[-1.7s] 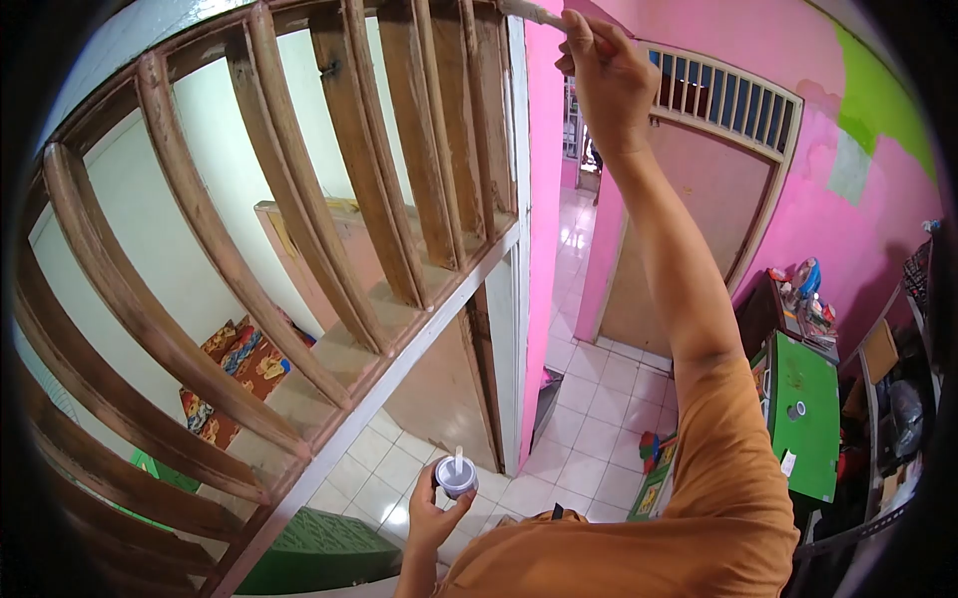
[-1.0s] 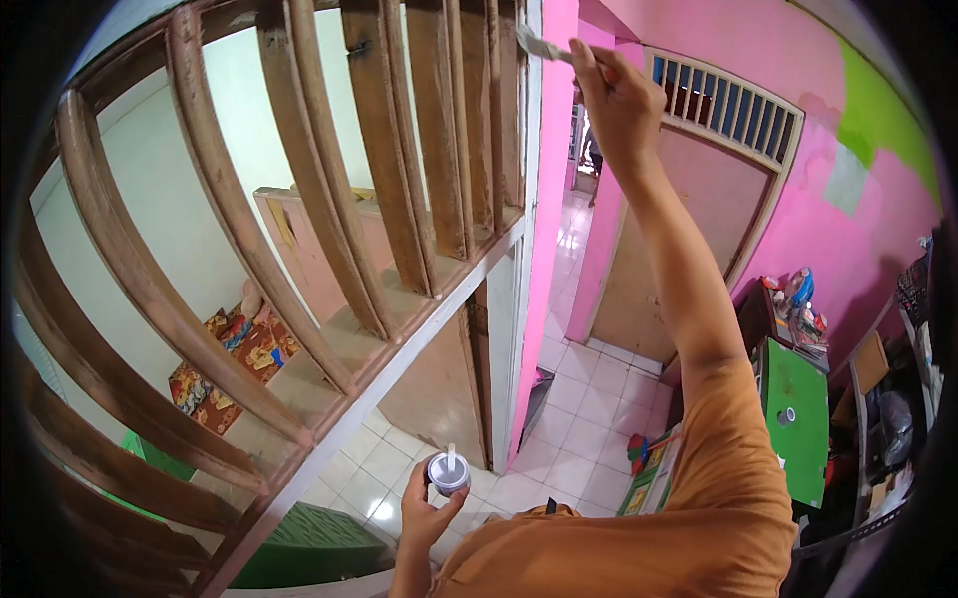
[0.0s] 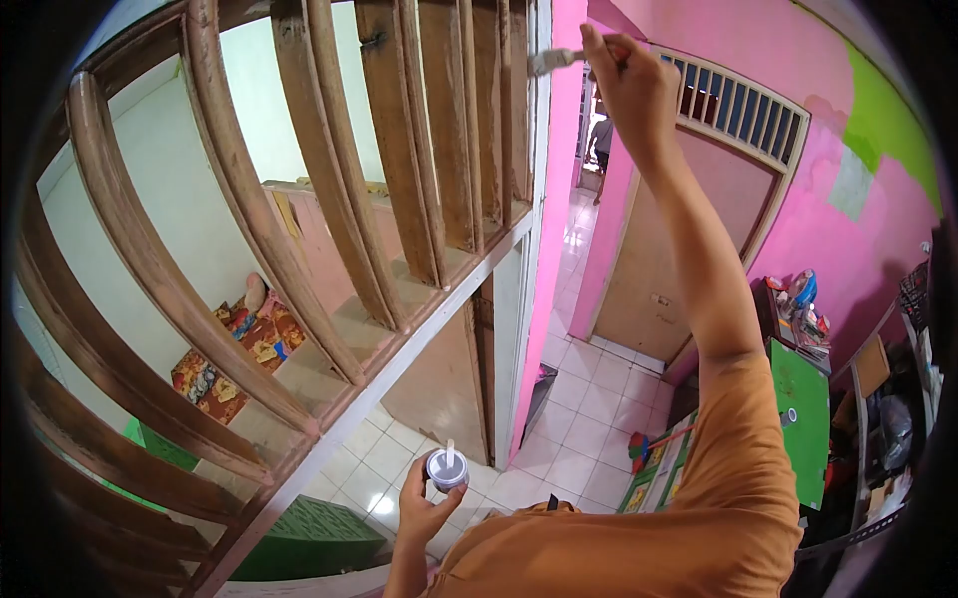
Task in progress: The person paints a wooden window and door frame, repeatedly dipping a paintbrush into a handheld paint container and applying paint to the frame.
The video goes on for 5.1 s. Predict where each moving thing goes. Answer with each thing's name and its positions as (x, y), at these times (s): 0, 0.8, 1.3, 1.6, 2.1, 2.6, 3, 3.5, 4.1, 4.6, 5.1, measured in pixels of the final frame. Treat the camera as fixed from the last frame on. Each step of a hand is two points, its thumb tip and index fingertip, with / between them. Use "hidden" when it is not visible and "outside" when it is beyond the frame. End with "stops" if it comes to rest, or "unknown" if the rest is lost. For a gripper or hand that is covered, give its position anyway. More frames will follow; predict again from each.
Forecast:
wooden-handled paintbrush: (572, 57) (578, 65) (562, 204) (565, 181) (588, 193) (564, 205) (562, 214) (562, 210) (568, 180) (583, 45) (580, 20)
right hand: (578, 33)/(589, 45) (591, 67)/(595, 66) (568, 203)/(570, 200) (576, 186)/(577, 179) (607, 202)/(607, 193) (584, 220)/(578, 207) (584, 227)/(579, 214) (581, 227)/(579, 215) (589, 197)/(584, 184) (604, 63)/(601, 50) (589, 34)/(591, 21)

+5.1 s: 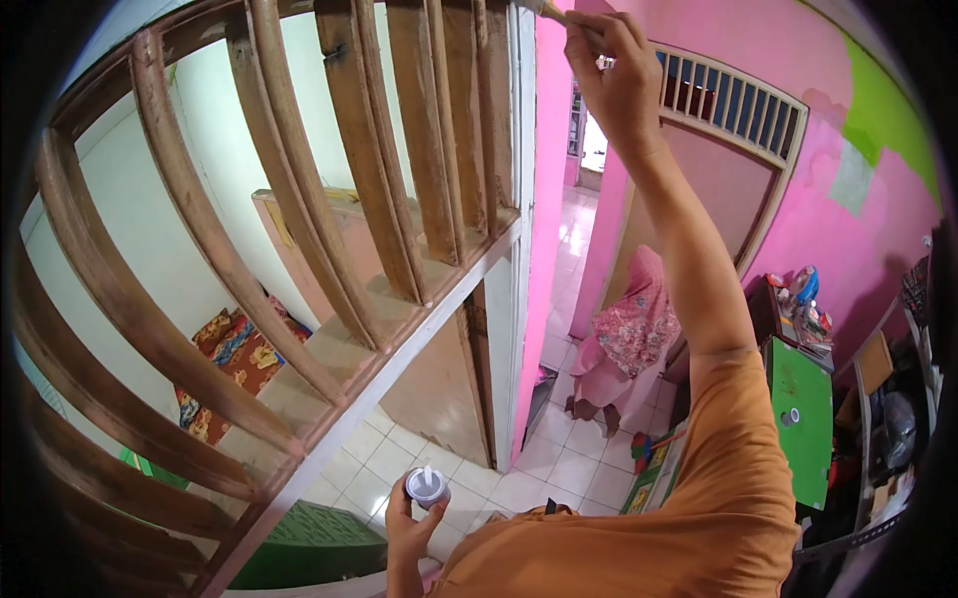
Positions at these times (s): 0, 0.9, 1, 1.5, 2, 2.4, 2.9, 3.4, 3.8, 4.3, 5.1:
wooden-handled paintbrush: (560, 16) (554, 26) (560, 17) (563, 11) (558, 27) (560, 40) (551, 132) (553, 219) (580, 232) (558, 234) (588, 29)
right hand: (570, 31)/(572, 17) (560, 35)/(570, 28) (569, 32)/(580, 26) (578, 12)/(586, 7) (565, 32)/(574, 23) (574, 49)/(575, 41) (566, 155)/(570, 140) (568, 236)/(564, 222) (598, 247)/(599, 238) (570, 250)/(575, 239) (601, 45)/(605, 46)

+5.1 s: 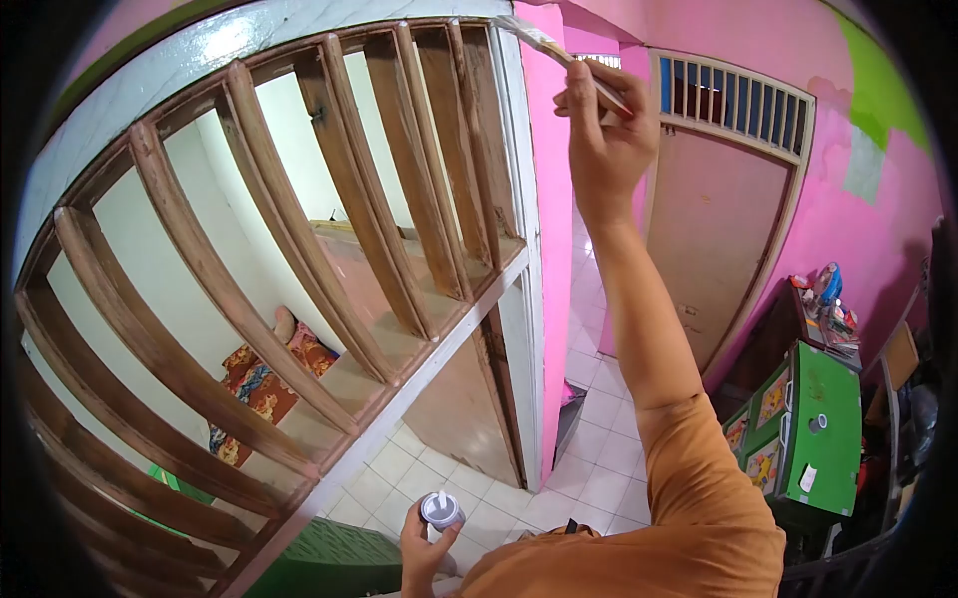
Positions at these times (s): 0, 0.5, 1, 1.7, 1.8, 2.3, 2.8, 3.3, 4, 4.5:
wooden-handled paintbrush: (560, 57) (520, 51) (513, 57) (525, 53) (519, 52) (524, 51) (535, 51) (549, 53) (527, 45) (512, 54)
right hand: (574, 72)/(581, 72) (519, 57)/(532, 58) (514, 63)/(524, 64) (528, 57)/(536, 60) (529, 58)/(534, 62) (543, 60)/(544, 64) (555, 60)/(555, 62) (556, 60)/(562, 64) (535, 51)/(542, 55) (526, 58)/(535, 62)

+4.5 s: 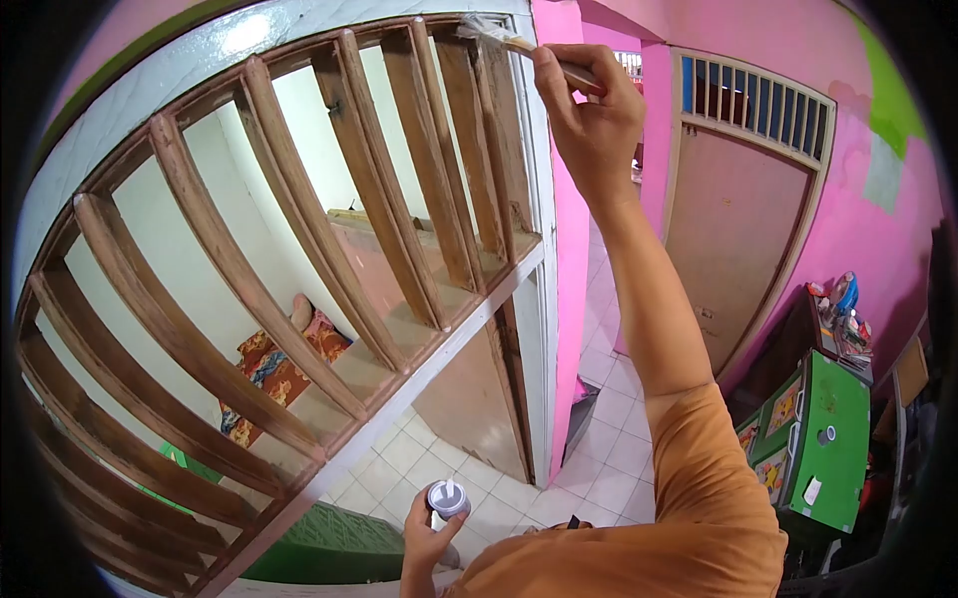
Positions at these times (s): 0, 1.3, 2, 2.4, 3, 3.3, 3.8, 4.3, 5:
wooden-handled paintbrush: (527, 51) (549, 91) (603, 272) (535, 398) (483, 419) (487, 409) (527, 387) (540, 381) (596, 335)
small paint can: (446, 499) (437, 503) (456, 470) (482, 446) (473, 444) (473, 442) (485, 422) (493, 409) (536, 370)
left hand: (466, 514)/(442, 486) (455, 517)/(434, 490) (472, 485)/(450, 453) (495, 464)/(472, 428) (488, 461)/(469, 427) (486, 462)/(468, 426) (498, 443)/(479, 406) (505, 430)/(485, 392) (551, 391)/(532, 349)
right hand: (540, 55)/(550, 59) (562, 93)/(568, 90) (647, 266)/(651, 241) (554, 388)/(557, 370) (498, 419)/(488, 411) (499, 407)/(491, 395) (544, 366)/(551, 372) (561, 353)/(562, 367) (630, 316)/(624, 324)

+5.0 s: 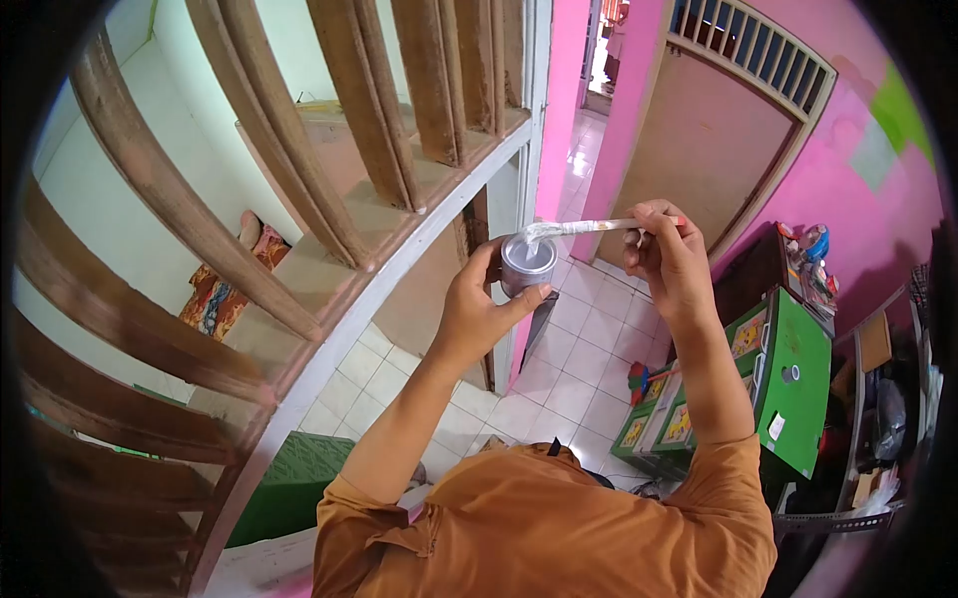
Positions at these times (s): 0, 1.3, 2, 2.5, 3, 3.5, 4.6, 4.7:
wooden-handled paintbrush: (602, 226) (614, 205) (575, 55) (571, 49) (580, 42) (582, 23) outside outside
small paint can: (527, 265) (528, 235) (493, 291) (466, 348) (446, 374) hidden (438, 392) (436, 394)
left hand: (546, 291)/(520, 240) (550, 260)/(522, 216) (513, 314)/(486, 268) (487, 372)/(462, 326) (470, 395)/(442, 353) unknown
right hand: (644, 208)/(635, 217) (645, 226)/(642, 217) (613, 79)/(606, 58) (607, 70)/(597, 49) (613, 61)/(602, 40) (613, 34)/(605, 14) outside outside

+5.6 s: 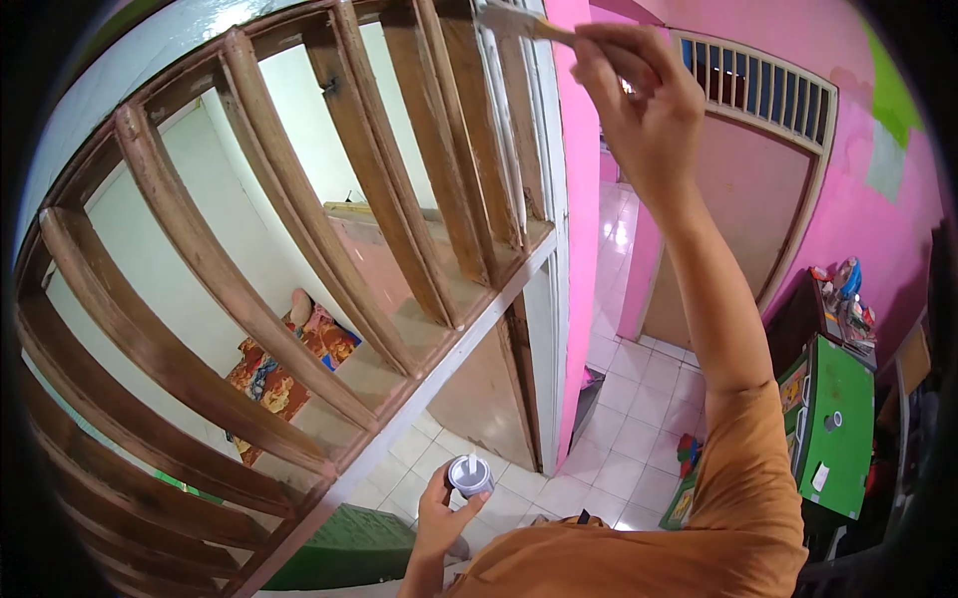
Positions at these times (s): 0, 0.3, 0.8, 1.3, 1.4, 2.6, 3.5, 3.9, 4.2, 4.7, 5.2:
wooden-handled paintbrush: (560, 36) (573, 161) (585, 220) (586, 201) (588, 175) (605, 75) (553, 63) (554, 51) (543, 23) (524, 37) (527, 30)
right hand: (583, 54)/(588, 42) (594, 157)/(596, 144) (594, 214)/(594, 214) (600, 198)/(602, 197) (599, 173)/(598, 170) (641, 74)/(623, 78) (558, 71)/(569, 61) (558, 54)/(564, 42) (553, 28)/(558, 15) (544, 62)/(533, 36) (548, 60)/(525, 43)

